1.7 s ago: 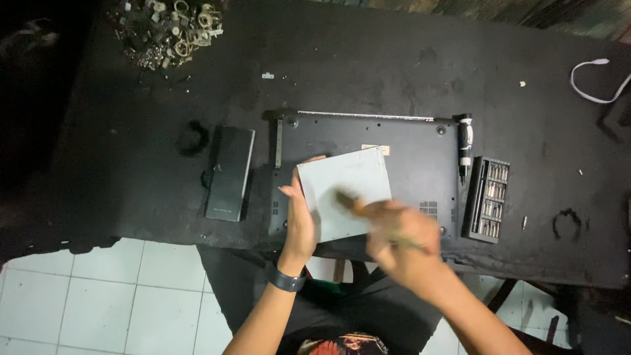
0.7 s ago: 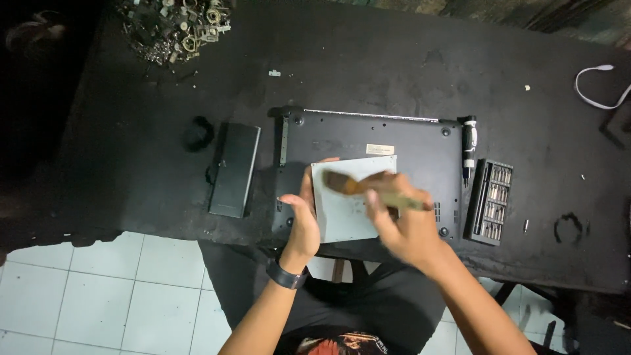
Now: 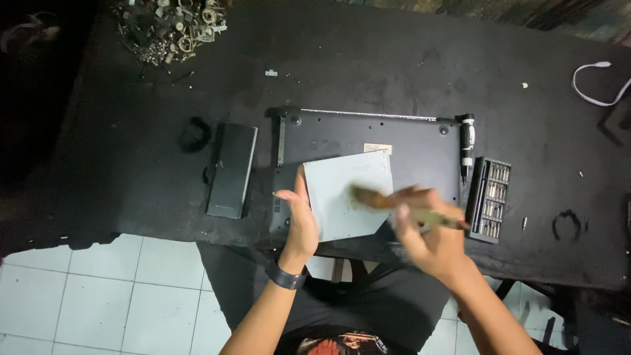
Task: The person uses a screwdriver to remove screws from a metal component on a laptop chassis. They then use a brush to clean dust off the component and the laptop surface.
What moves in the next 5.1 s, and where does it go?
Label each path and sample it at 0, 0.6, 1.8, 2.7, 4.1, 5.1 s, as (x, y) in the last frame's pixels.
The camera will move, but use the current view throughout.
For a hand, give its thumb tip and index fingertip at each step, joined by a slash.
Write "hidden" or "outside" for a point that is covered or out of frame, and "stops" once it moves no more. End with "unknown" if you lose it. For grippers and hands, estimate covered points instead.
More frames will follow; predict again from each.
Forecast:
silver laptop optical drive: (348, 195) (352, 198) (349, 199) (341, 180) (353, 202) (356, 194)
wooden-handled paintbrush: (408, 208) (420, 198) (411, 227) (390, 245) (467, 166) (362, 214)
left hand: (276, 192)/(311, 152) (291, 180)/(318, 152) (280, 197)/(311, 160) (290, 188)/(301, 156) (311, 182)/(334, 164) (286, 187)/(329, 155)
right hand: (396, 206)/(392, 212) (415, 191)/(415, 191) (406, 228)/(406, 229) (398, 242)/(389, 256) (463, 153)/(459, 163) (354, 217)/(354, 223)

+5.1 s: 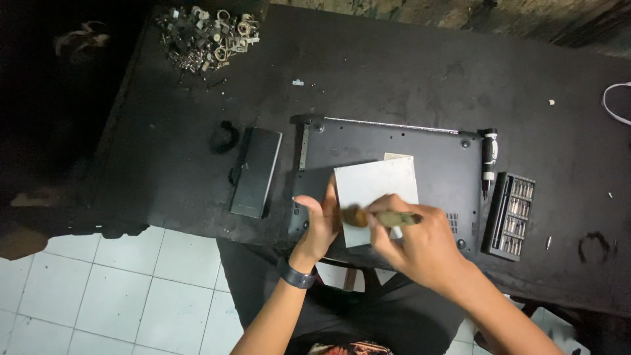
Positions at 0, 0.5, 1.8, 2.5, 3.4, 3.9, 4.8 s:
silver laptop optical drive: (377, 199) (375, 200) (413, 245) (382, 198) (380, 197) (381, 192) (370, 187)
wooden-handled paintbrush: (383, 218) (430, 191) (499, 274) (459, 216) (425, 195) (393, 211) (480, 208)
left hand: (309, 189)/(352, 160) (302, 194)/(348, 164) (351, 243)/(372, 224) (366, 200)/(360, 169) (369, 202)/(364, 170) (365, 208)/(363, 175) (349, 199)/(348, 169)
right hand: (375, 220)/(373, 226) (419, 191)/(415, 189) (457, 262)/(469, 249) (453, 212)/(437, 206) (409, 181)/(416, 186) (380, 204)/(386, 199) (483, 196)/(476, 205)

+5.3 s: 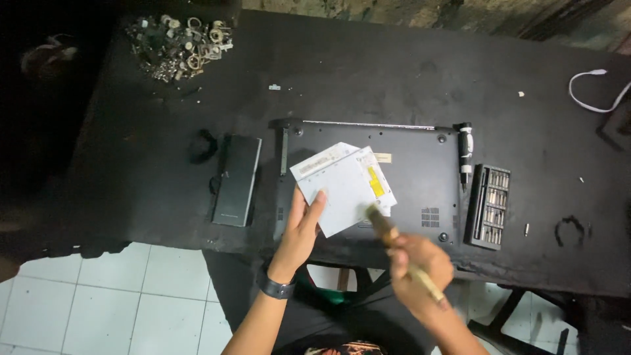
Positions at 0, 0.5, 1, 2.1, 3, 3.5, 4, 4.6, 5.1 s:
silver laptop optical drive: (344, 188) (343, 185) (345, 187) (357, 190) (356, 190) (359, 199) (354, 197) (341, 188) (342, 187)
wooden-handled paintbrush: (406, 256) (365, 271) (368, 261) (397, 198) (445, 165) (448, 165) (462, 166) (451, 199) (401, 232)
left hand: (321, 198)/(314, 167) (320, 198)/(311, 168) (320, 202)/(311, 166) (362, 228)/(351, 191) (346, 216)/(347, 184) (339, 212)/(339, 182) (331, 208)/(332, 177) (316, 203)/(308, 171) (313, 199)/(311, 170)
right hand: (400, 249)/(392, 245) (361, 269)/(362, 263) (364, 266)/(365, 256) (378, 195)/(378, 192) (431, 153)/(433, 162) (445, 149)/(443, 164) (466, 150)/(463, 166) (450, 187)/(445, 201) (400, 227)/(397, 228)

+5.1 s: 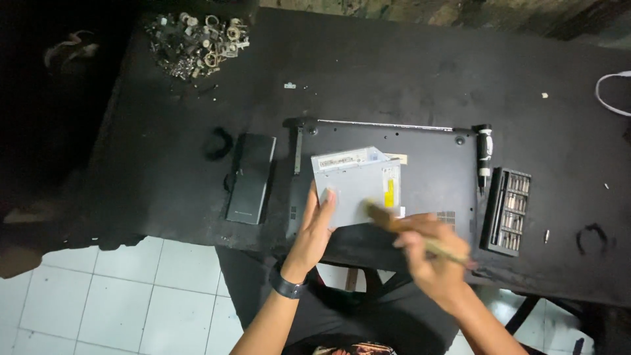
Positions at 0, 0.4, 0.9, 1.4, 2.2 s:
silver laptop optical drive: (357, 187) (360, 188) (363, 192) (367, 192) (340, 216)
wooden-handled paintbrush: (416, 235) (407, 231) (408, 186) (415, 181) (603, 254)
left hand: (327, 199)/(325, 169) (330, 188)/(328, 162) (313, 195)/(336, 171) (360, 215)/(346, 171) (323, 225)/(345, 206)
right hand: (416, 229)/(413, 231) (401, 219)/(401, 225) (388, 187)/(387, 187) (404, 180)/(404, 177) (592, 233)/(602, 268)

